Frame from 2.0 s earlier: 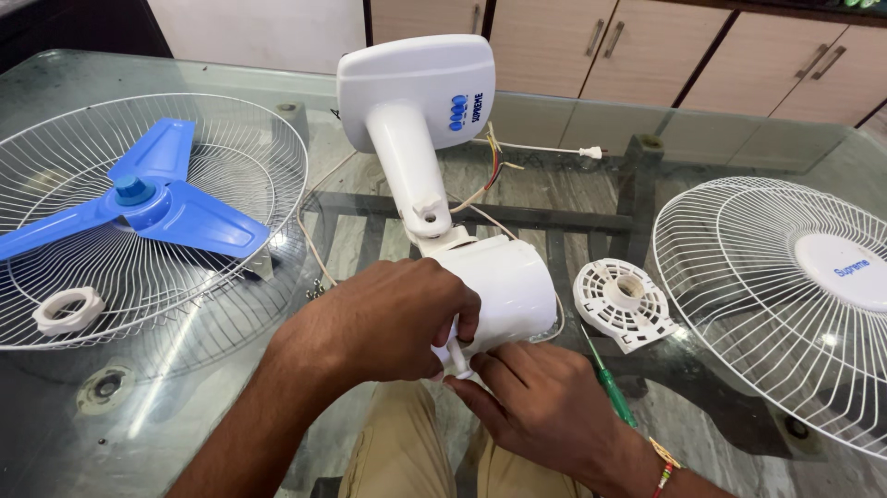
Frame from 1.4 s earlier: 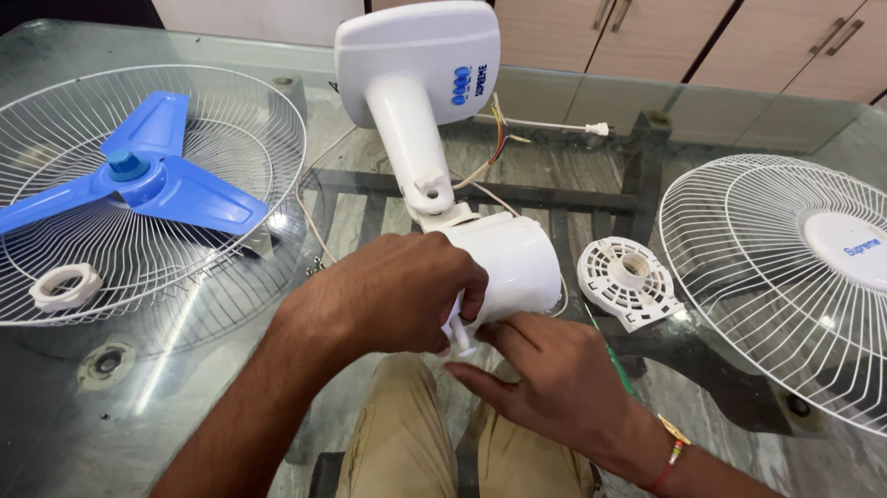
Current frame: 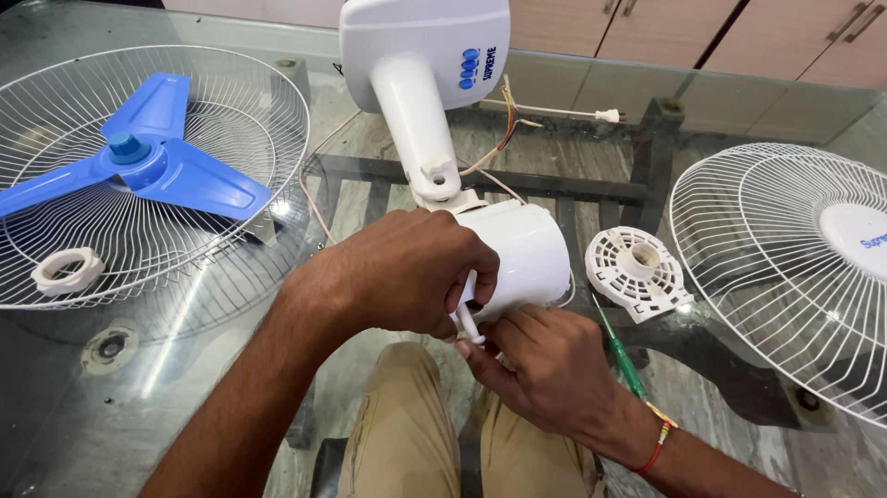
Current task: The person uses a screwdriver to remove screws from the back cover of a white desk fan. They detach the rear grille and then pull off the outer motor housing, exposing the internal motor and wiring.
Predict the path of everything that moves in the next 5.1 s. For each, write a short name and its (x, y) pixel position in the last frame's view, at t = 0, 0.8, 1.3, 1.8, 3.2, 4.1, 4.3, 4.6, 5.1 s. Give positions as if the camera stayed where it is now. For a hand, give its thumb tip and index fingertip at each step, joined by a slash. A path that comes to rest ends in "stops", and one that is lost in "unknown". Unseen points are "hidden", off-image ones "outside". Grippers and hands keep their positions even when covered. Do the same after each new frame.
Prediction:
white oscillation knob: (468, 325) (469, 329) (470, 326) (475, 331) (470, 330) (470, 330) (470, 333) (478, 335) (504, 304)
left hand: (442, 326)/(467, 300) (425, 336)/(477, 251) (430, 337)/(475, 233) (430, 334)/(468, 239) (427, 334)/(466, 236) (427, 333)/(466, 237) (427, 337)/(468, 239) (405, 324)/(465, 237) (450, 227)/(447, 171)
right hand: (464, 349)/(486, 341) (470, 358)/(495, 340) (471, 347)/(483, 360) (475, 359)/(503, 341) (468, 361)/(499, 339) (465, 362)/(497, 336) (470, 362)/(495, 335) (473, 357)/(499, 348) (487, 314)/(515, 306)

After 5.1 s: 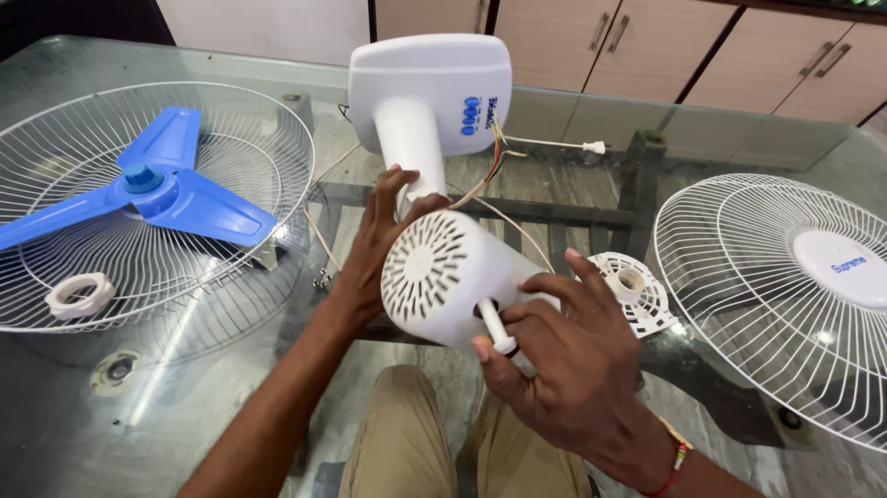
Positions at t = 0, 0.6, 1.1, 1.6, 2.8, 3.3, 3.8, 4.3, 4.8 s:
white desk fan body: (437, 214) (465, 157) (483, 123) (503, 76) (443, 143) (425, 142) (440, 140) (450, 158) (463, 171)
white oscillation knob: (496, 328) outside outside hidden outside outside outside outside outside
left hand: (444, 252)/(441, 200) (430, 182)/(432, 127) (454, 179)/(455, 110) (473, 140)/(472, 67) (458, 174)/(438, 123) (458, 191)/(451, 145) (498, 161)/(453, 113) (535, 123)/(432, 160) (500, 184)/(487, 134)
right hand: (480, 338)/(506, 329) outside/(592, 74) outside unknown

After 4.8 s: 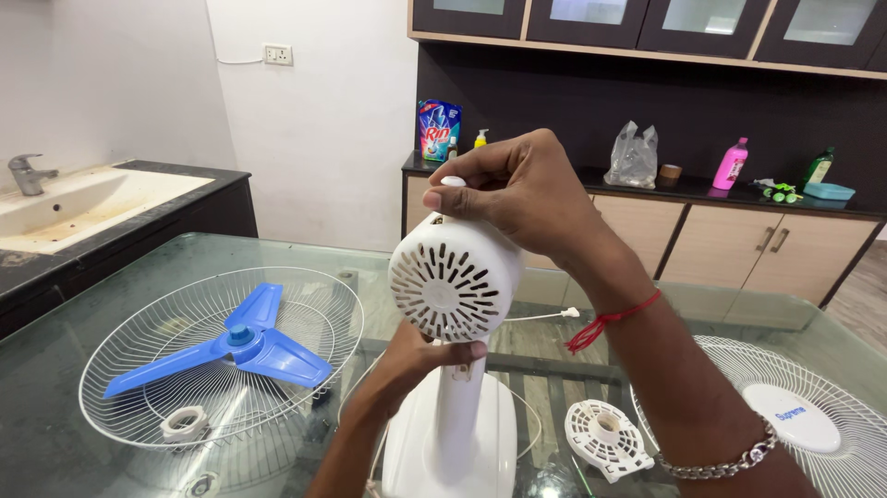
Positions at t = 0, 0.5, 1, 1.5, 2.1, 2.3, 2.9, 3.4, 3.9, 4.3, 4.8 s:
white desk fan body: (457, 346) (468, 349) (500, 356) (494, 348) (497, 354) (499, 357) stops
white oscillation knob: (452, 190) (462, 194) (511, 206) (506, 207) (506, 207) (508, 210) (505, 221) (501, 219) (499, 218) (501, 218) (503, 199)
left hand: (481, 353)/(477, 320) (498, 360)/(493, 332) (548, 355)/(505, 315) (454, 330)/(439, 289) (495, 191)/(526, 172) (506, 189)/(520, 174) (514, 195)/(527, 182) (506, 193)/(503, 172) (509, 179)/(494, 144) (506, 190)/(481, 143) (531, 196)/(490, 154)
right hand: (429, 200)/(436, 185) (443, 205)/(447, 181) (493, 210)/(503, 182) (527, 274)/(551, 216) (545, 328)/(583, 251) (545, 327)/(582, 252) (553, 331)/(581, 262) (561, 330)/(579, 266) stops

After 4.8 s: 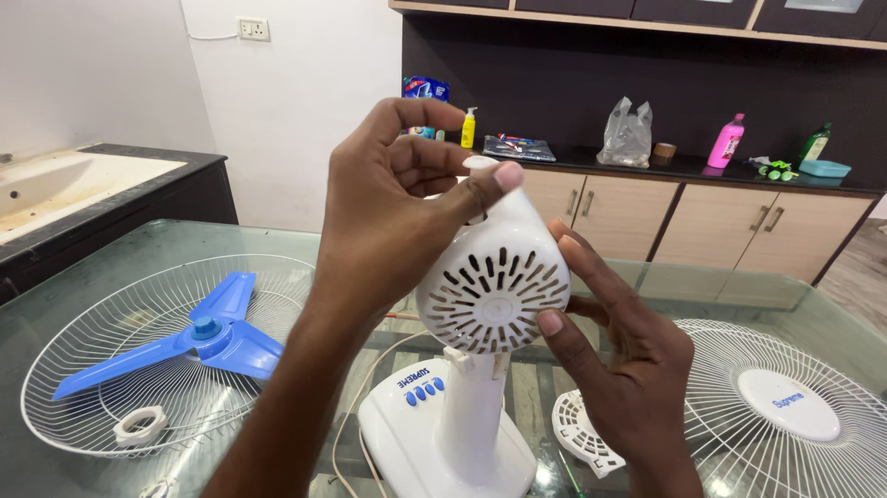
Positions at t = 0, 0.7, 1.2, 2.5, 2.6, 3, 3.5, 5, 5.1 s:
white oscillation knob: (480, 174) (468, 167) (461, 171) (461, 173) (461, 172) (461, 185) (461, 176) (377, 201) (369, 219)
left hand: (511, 171)/(466, 124) (499, 177)/(456, 139) (464, 176)/(442, 134) (476, 193)/(464, 147) (481, 183)/(472, 138) (455, 173)/(470, 141) (467, 181)/(446, 125) (373, 196)/(374, 150) (359, 221)/(366, 178)
right hand: (547, 317)/(569, 247) (534, 307)/(562, 239) (534, 301)/(560, 237) (522, 307)/(554, 239) stops

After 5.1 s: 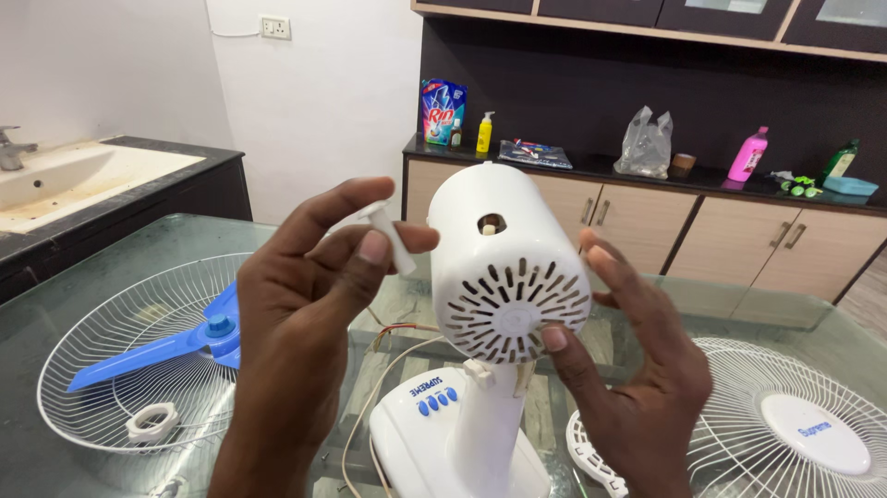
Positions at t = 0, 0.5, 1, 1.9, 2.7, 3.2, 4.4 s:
white desk fan body: (495, 360) (506, 376) stops
white oscillation knob: (389, 237) (400, 349) (419, 426) (419, 430) (571, 421) (628, 417) (624, 394)
left hand: (380, 239)/(387, 194) (392, 350)/(399, 306) (406, 424)/(425, 360) (423, 457)/(431, 394) (440, 479)/(427, 396) (439, 484)/(425, 397) (436, 419)/(414, 373)
right hand: (547, 327)/(598, 255) (542, 398)/(563, 368) (443, 490)/(450, 404) (425, 491)/(406, 438) (602, 495)/(580, 457) (621, 434)/(620, 416) (621, 399)/(621, 379)

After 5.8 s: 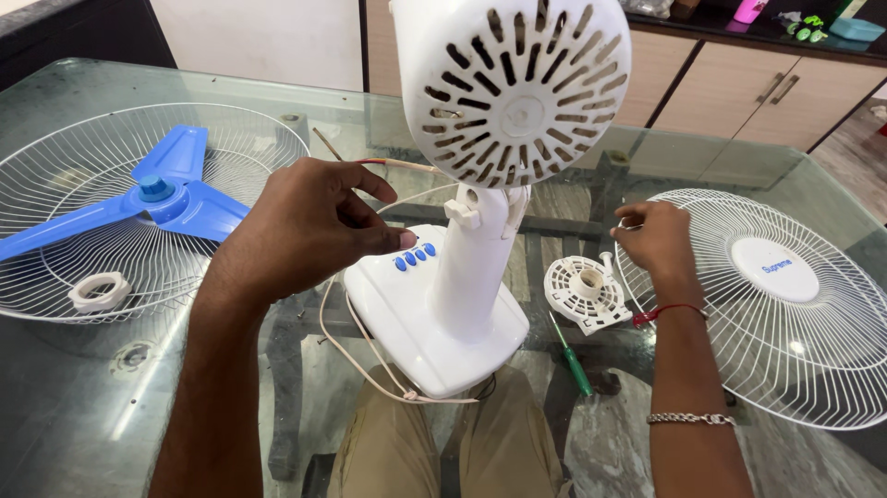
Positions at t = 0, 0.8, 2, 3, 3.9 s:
left hand: (418, 245)/(384, 204) (414, 244)/(380, 202) (416, 244)/(381, 201) (406, 213)/(387, 181) (354, 92)/(310, 30)
right hand: (612, 231)/(617, 213) (604, 249)/(600, 234) (596, 294)/(616, 287) (564, 305)/(584, 297) (582, 151)/(597, 134)

